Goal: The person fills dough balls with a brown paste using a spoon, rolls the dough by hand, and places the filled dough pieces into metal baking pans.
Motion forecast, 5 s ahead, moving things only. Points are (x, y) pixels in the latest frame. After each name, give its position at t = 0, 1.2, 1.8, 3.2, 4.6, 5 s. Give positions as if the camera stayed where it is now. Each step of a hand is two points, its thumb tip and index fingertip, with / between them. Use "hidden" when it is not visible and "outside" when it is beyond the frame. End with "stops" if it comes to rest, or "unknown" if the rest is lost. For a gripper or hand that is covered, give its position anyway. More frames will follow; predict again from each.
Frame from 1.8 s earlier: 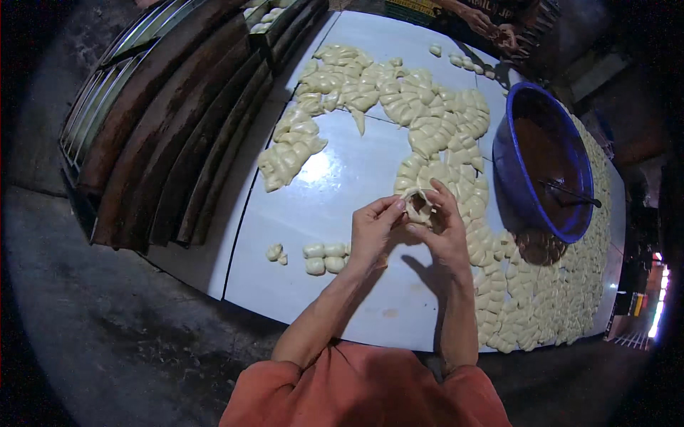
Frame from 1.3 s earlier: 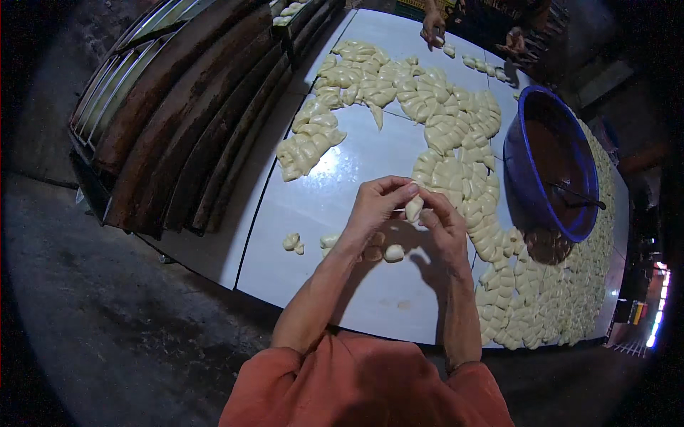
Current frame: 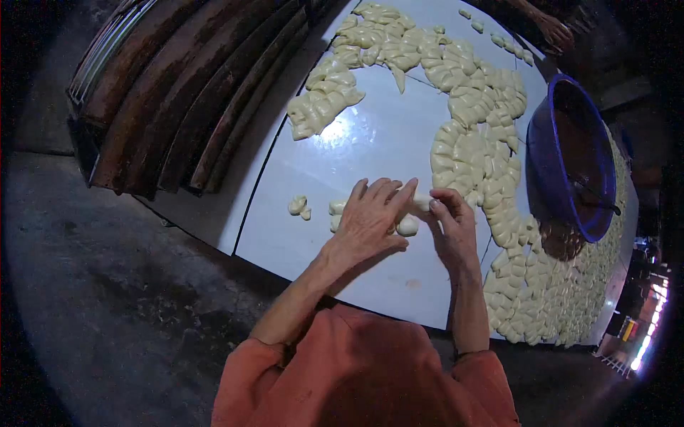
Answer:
cluster of filled dough balls: (370, 220) (362, 216) (367, 219) outside hidden hidden
dough piece: (423, 203) (384, 207) hidden hidden hidden hidden
left hand: (406, 239)/(412, 181) (358, 244)/(357, 189) (369, 230)/(363, 213) outside (351, 95)/(362, 92) (352, 97)/(355, 90)
right hand: (436, 203)/(429, 195) (386, 242)/(390, 191) (381, 229)/(381, 207) outside (362, 90)/(364, 92) (366, 110)/(370, 111)

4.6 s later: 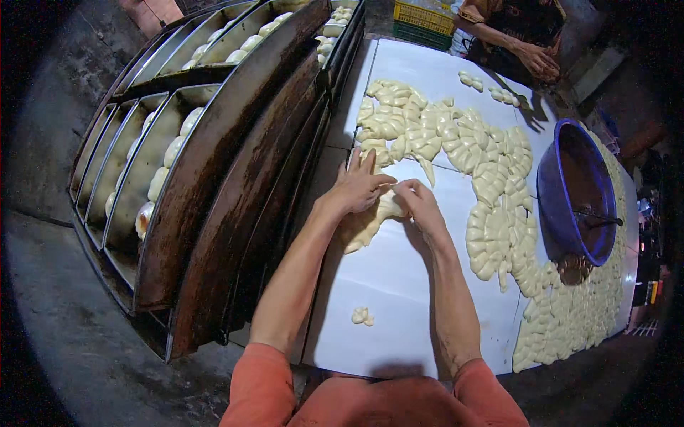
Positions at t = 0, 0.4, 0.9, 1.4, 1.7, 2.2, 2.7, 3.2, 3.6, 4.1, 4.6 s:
dough piece: (391, 203) (400, 207) (406, 219) (443, 234) (458, 258) (529, 282) (545, 262) (557, 243) (458, 264) (426, 276) (424, 282)
left hand: (383, 191)/(391, 184) (384, 192)/(384, 183) (393, 230)/(398, 206) (413, 241)/(409, 198) (450, 264)/(444, 254) (541, 296)/(534, 248) (500, 290)/(496, 276) (524, 266)/(525, 261) (442, 261)/(445, 257) (425, 257)/(429, 256) (428, 285)/(433, 276)
right hand: (398, 190)/(396, 187) (404, 208)/(404, 206) (401, 220)/(399, 213) (458, 226)/(442, 218) (456, 260)/(454, 250) (545, 272)/(538, 262) (562, 219)/(561, 216) (566, 227)/(561, 224) (459, 282)/(465, 253) (432, 289)/(428, 272) (430, 273)/(435, 269)

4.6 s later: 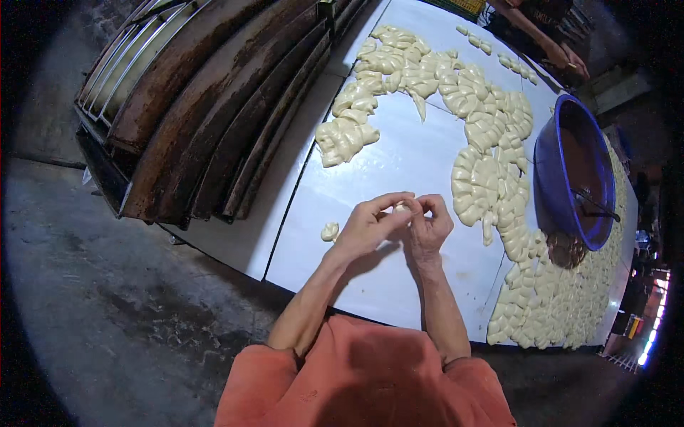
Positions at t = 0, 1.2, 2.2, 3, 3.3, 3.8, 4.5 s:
dough piece: (402, 210) (393, 227) stops
dough piece: hidden (373, 141) (451, 201) (566, 199) (557, 200) (544, 202) (420, 189)
left hand: (405, 212)/(412, 205) (360, 154)/(350, 128) (438, 202)/(437, 195) (518, 245)/(514, 214) (485, 229)/(483, 216) (512, 218)/(510, 213) (422, 174)/(422, 169)
right hand: (409, 201)/(415, 200) (390, 129)/(389, 123) (448, 198)/(446, 186) (576, 196)/(573, 193) (555, 197)/(555, 195) (555, 183)/(551, 181) (420, 184)/(418, 178)

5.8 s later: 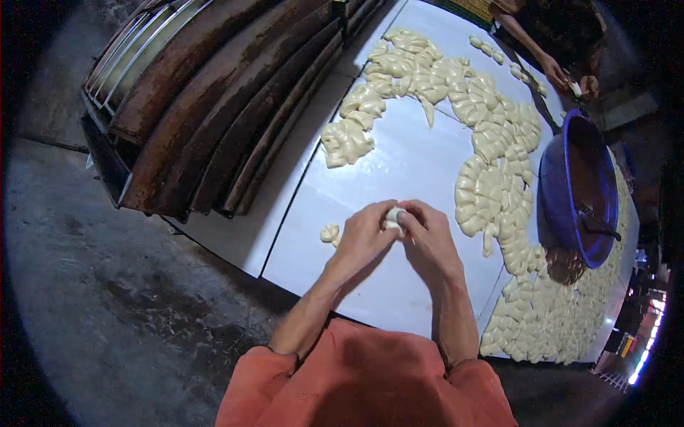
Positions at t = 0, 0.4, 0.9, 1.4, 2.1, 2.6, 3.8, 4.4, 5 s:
dough piece: hidden hidden (360, 148) (362, 149) (368, 164) (388, 163) (501, 225) (522, 223) (537, 221)
left hand: (400, 232)/(391, 200) (365, 202)/(345, 176) (341, 142)/(356, 132) (358, 145)/(364, 138) (350, 137)/(358, 120) (373, 171)/(378, 156) (514, 247)/(504, 185) (487, 250)/(485, 233) (514, 223)/(515, 226)
right hand: (405, 215)/(398, 211) (395, 181)/(401, 177) (359, 155)/(365, 152) (362, 147)/(370, 153) (379, 170)/(387, 163) (378, 160)/(380, 158) (503, 225)/(504, 210) (554, 211)/(554, 211) (556, 209)/(551, 204)

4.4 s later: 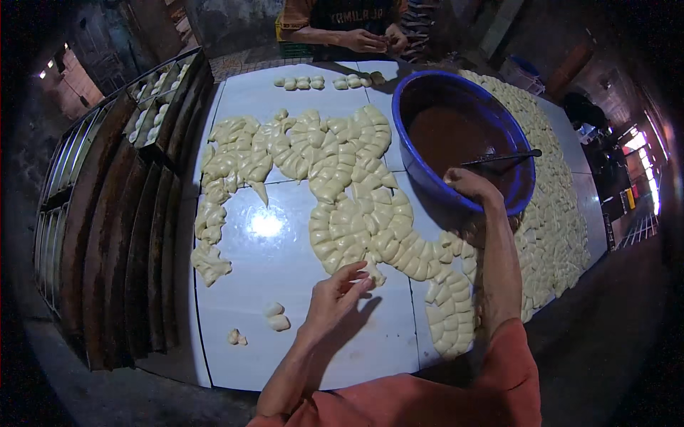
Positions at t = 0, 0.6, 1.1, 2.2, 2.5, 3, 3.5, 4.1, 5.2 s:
dough piece: (372, 246) (400, 226) (298, 261) (303, 293) (298, 302) (297, 320) stops
dough piece: hidden hidden hidden hidden hidden hidden hidden (210, 249) (223, 264)
left hand: (367, 283)/(363, 265) (372, 247)/(387, 241) (292, 268)/(296, 258) (299, 294)/(304, 283) (280, 302)/(274, 279) (294, 331)/(288, 313) (209, 287)/(203, 277) (212, 257)/(205, 239) (230, 269)/(229, 259)
right hand: (444, 184)/(446, 183) (412, 201)/(406, 199) (305, 273)/(303, 257) (307, 284)/(313, 280) (307, 306)/(304, 293) (305, 328)/(301, 312) (238, 275)/(246, 260) (219, 249)/(212, 242) (219, 275)/(221, 267)

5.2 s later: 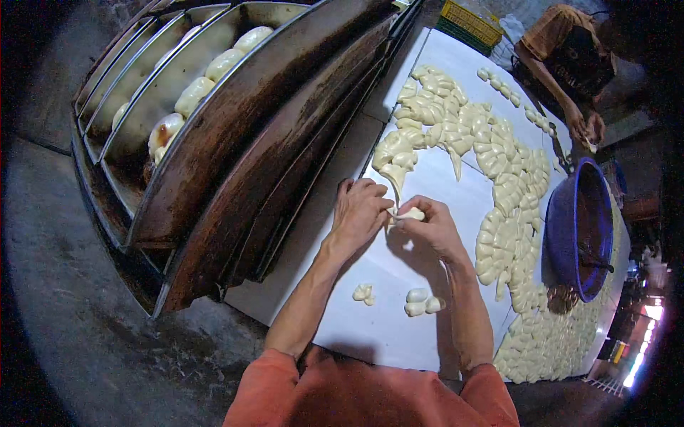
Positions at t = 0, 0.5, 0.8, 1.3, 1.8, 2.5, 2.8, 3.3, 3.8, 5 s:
dough piece: (408, 215) (438, 239) (471, 253) (520, 277) (518, 273) (514, 268) (474, 259) (468, 263) (467, 276) (436, 300)
left hand: (388, 217)/(391, 205) (436, 253)/(429, 237) (460, 269)/(444, 231) (526, 299)/(524, 248) (500, 288)/(496, 270) (506, 267)/(510, 266) (465, 252)/(466, 248) (470, 243)/(469, 241) (464, 269)/(470, 266) (417, 323)/(414, 278)
right hand: (397, 224)/(399, 215) (444, 245)/(438, 231) (470, 257)/(473, 242) (546, 270)/(534, 262) (555, 246)/(553, 244) (530, 252)/(528, 246) (471, 272)/(483, 249) (467, 276)/(467, 255) (474, 268)/(478, 268) (431, 307)/(439, 280)

